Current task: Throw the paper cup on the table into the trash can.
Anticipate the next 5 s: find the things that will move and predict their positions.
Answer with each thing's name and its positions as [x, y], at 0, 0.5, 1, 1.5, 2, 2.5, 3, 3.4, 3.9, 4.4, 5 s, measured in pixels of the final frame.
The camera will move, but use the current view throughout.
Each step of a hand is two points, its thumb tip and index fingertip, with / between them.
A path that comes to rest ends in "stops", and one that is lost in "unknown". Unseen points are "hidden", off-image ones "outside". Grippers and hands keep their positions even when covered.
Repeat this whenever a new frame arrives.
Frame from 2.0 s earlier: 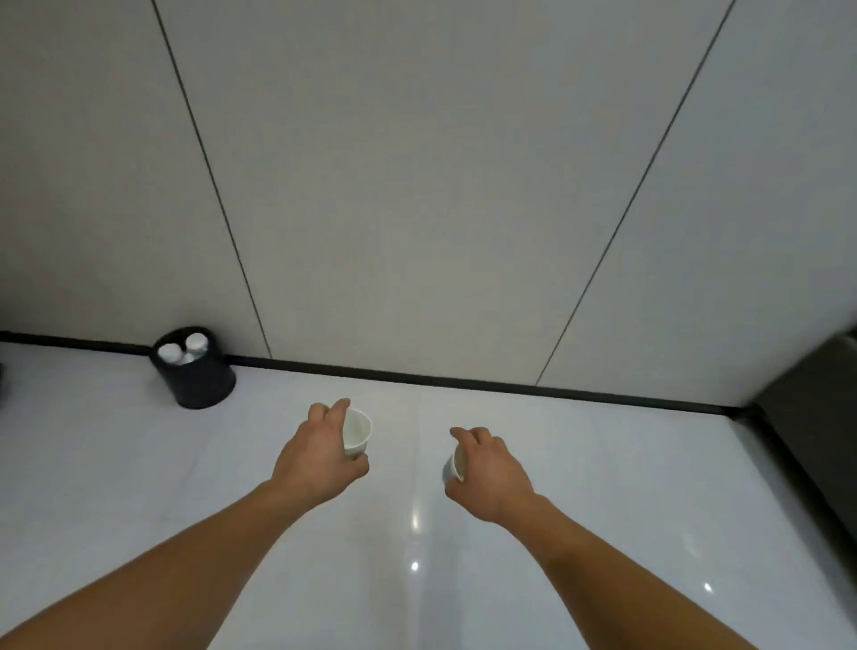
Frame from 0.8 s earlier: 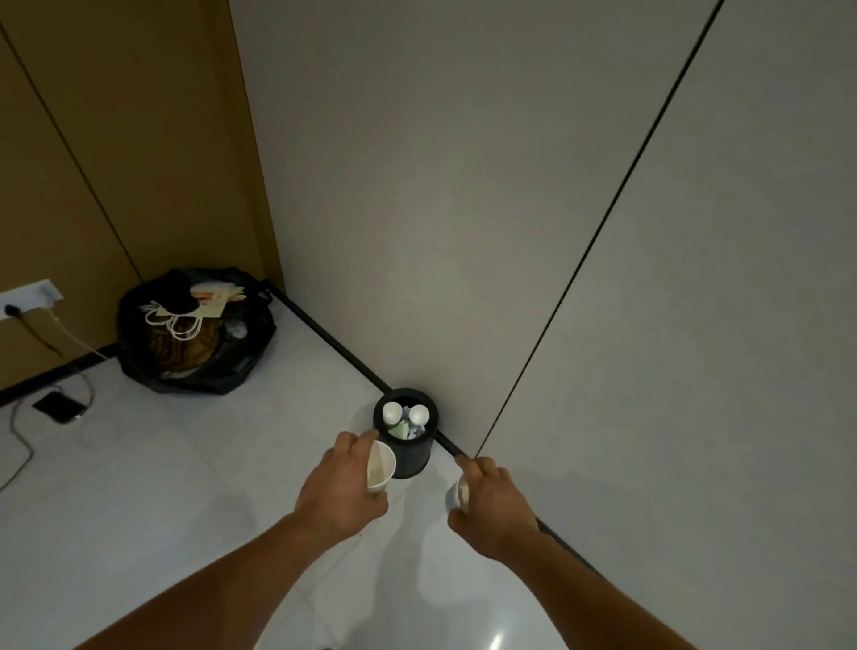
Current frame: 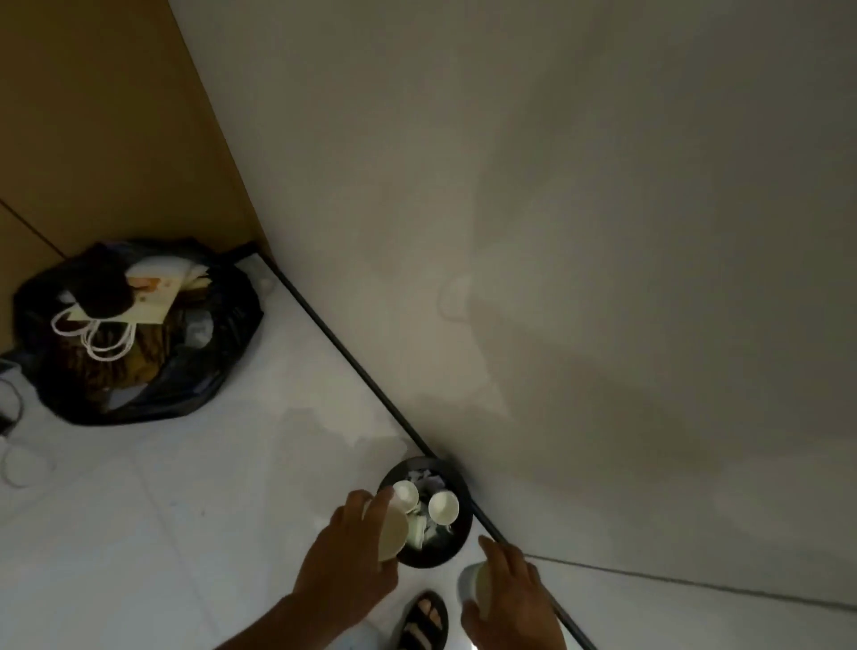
white paper cup: [391, 532] [412, 487] [408, 504] [408, 504] hidden hidden hidden hidden hidden hidden hidden
blue and white paper cup: [474, 587] [441, 509] [439, 510] [439, 510] [439, 510] hidden hidden hidden hidden hidden hidden
left hand: [402, 556]/[392, 480] [412, 507]/[413, 464] [413, 528]/[419, 483] [407, 522]/[410, 473] [447, 534]/[450, 459] outside unknown
right hand: [456, 590]/[478, 516] [429, 517]/[445, 484] [425, 517]/[443, 482] [425, 526]/[441, 480] [463, 567]/[505, 512] outside unknown

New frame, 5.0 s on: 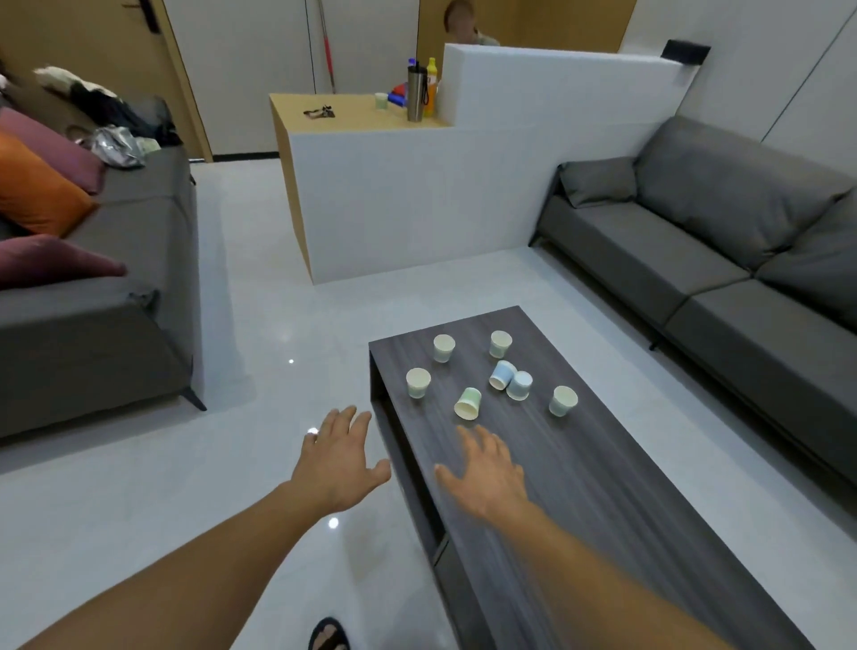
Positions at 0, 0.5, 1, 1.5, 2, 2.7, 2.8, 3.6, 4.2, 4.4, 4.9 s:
green and white paper cup: [467, 403] [467, 403] [467, 403] [463, 390] [405, 371] [342, 369] [338, 352] [256, 263] outside outside hidden
blue and white paper cup: [418, 383] [418, 383] [418, 383] [418, 383] [418, 383] [385, 366] [372, 349] [304, 268] [16, 501] outside hidden
left hand: [388, 456]/[365, 406] [414, 360]/[401, 331] [420, 356]/[410, 338] [427, 364]/[424, 344] [406, 372]/[406, 357] [348, 369]/[336, 352] [343, 353]/[331, 332] [274, 273]/[240, 243] outside outside unknown
right hand: [437, 462]/[464, 421] [448, 379]/[468, 368] [459, 382]/[479, 375] [452, 390]/[468, 375] [403, 352]/[408, 356] [384, 367]/[383, 351] [371, 351]/[368, 333] [309, 271]/[294, 250] [36, 516]/outside outside unknown

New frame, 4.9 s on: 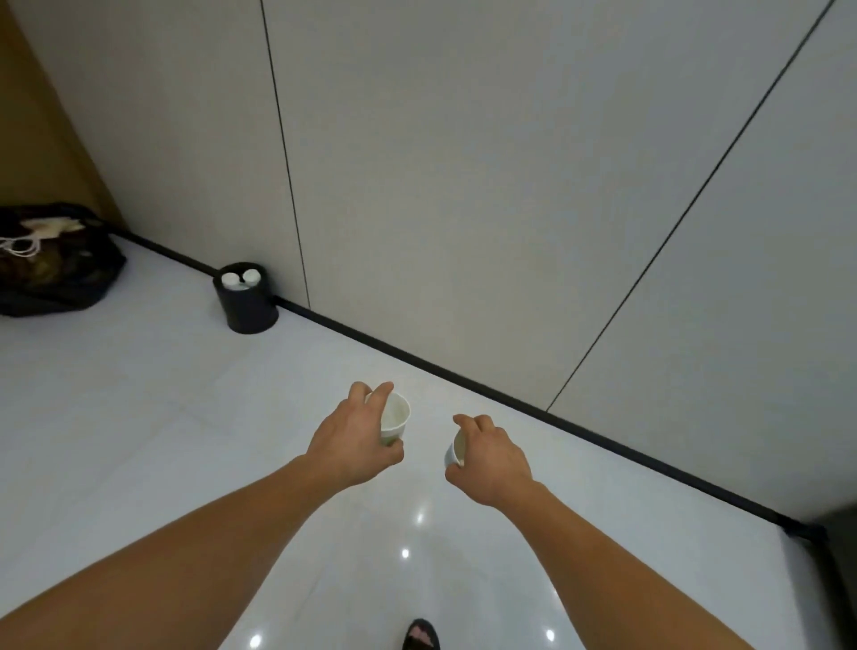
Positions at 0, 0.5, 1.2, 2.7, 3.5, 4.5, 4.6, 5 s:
green and white paper cup: [394, 417] [247, 323] [171, 221] [235, 274] [235, 281] hidden hidden hidden
blue and white paper cup: [455, 452] [307, 327] [227, 237] [245, 273] [247, 283] hidden hidden hidden
left hand: [404, 436]/[388, 378] [259, 332]/[235, 297] [180, 228]/[165, 206] [234, 281]/[233, 268] [238, 287]/[235, 272] [216, 188]/[219, 181] [216, 174]/[221, 166] [229, 172]/[252, 165]
right hand: [449, 463]/[457, 412] [304, 338]/[302, 305] [220, 245]/[227, 223] [241, 278]/[248, 265] [244, 288]/[248, 271] [223, 194]/[245, 188] [220, 183]/[245, 179] [234, 178]/[269, 177]

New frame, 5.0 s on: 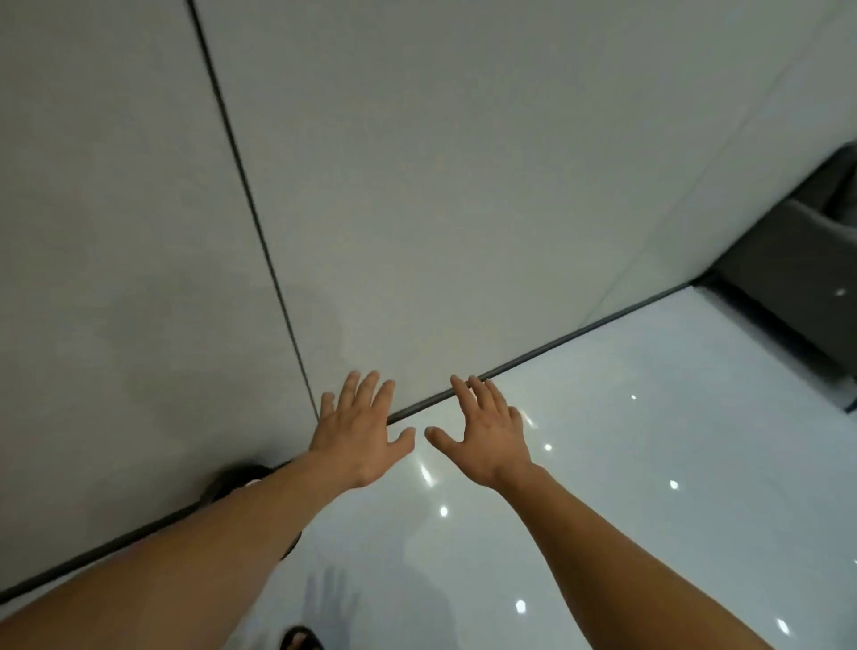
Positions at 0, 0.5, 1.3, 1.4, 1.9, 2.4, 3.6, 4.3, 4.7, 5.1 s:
left hand: [412, 424]/[389, 373] outside/[851, 455] outside outside outside outside outside outside outside outside
right hand: [429, 423]/[457, 371] [854, 554]/outside outside outside outside outside outside outside outside outside

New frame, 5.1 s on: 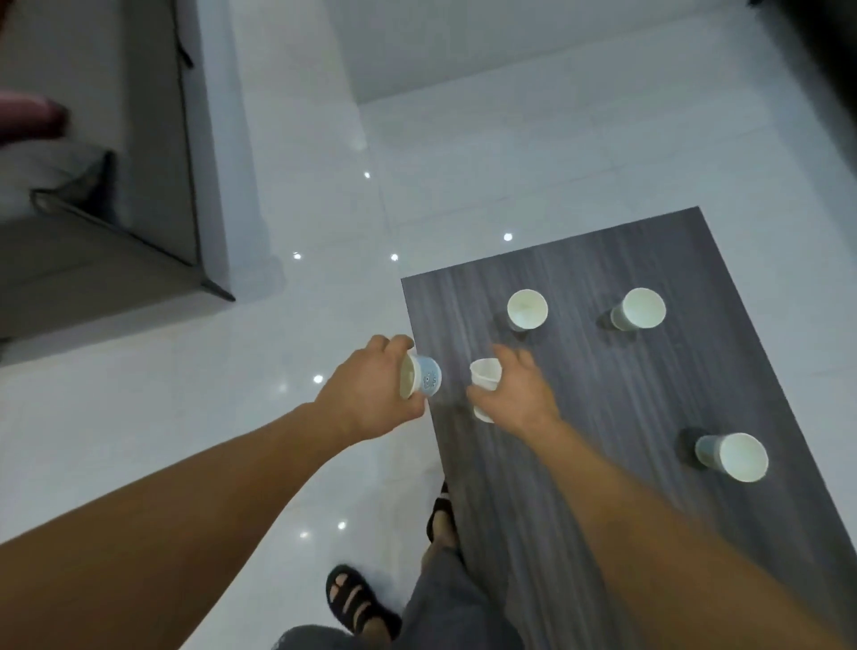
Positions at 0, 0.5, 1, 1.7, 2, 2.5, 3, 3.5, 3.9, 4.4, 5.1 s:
blue paper cup with logo: [420, 375] outside outside hidden hidden hidden hidden hidden hidden outside outside
blue and white paper cup: [485, 383] [156, 559] outside outside hidden hidden hidden hidden hidden outside outside
left hand: [426, 394]/[412, 340] outside outside unknown
right hand: [471, 388]/[492, 347] [116, 629]/[109, 534] outside outside unknown

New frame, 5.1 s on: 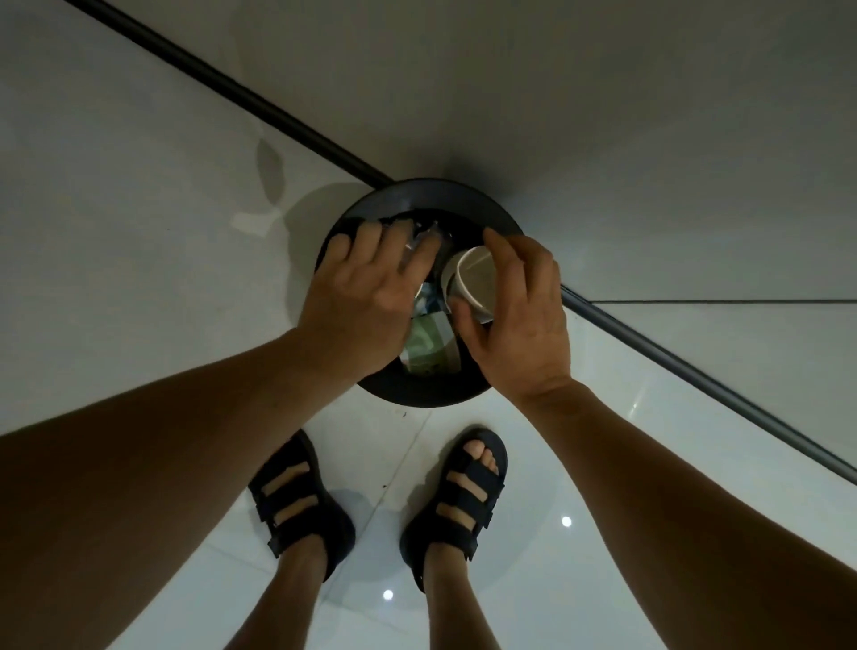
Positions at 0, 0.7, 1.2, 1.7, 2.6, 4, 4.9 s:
blue paper cup with logo: [416, 284] [398, 293] hidden hidden hidden hidden hidden
left hand: [401, 292]/[416, 234] [405, 354]/[387, 238] unknown
right hand: [454, 297]/[495, 237] [434, 335]/[479, 223] unknown

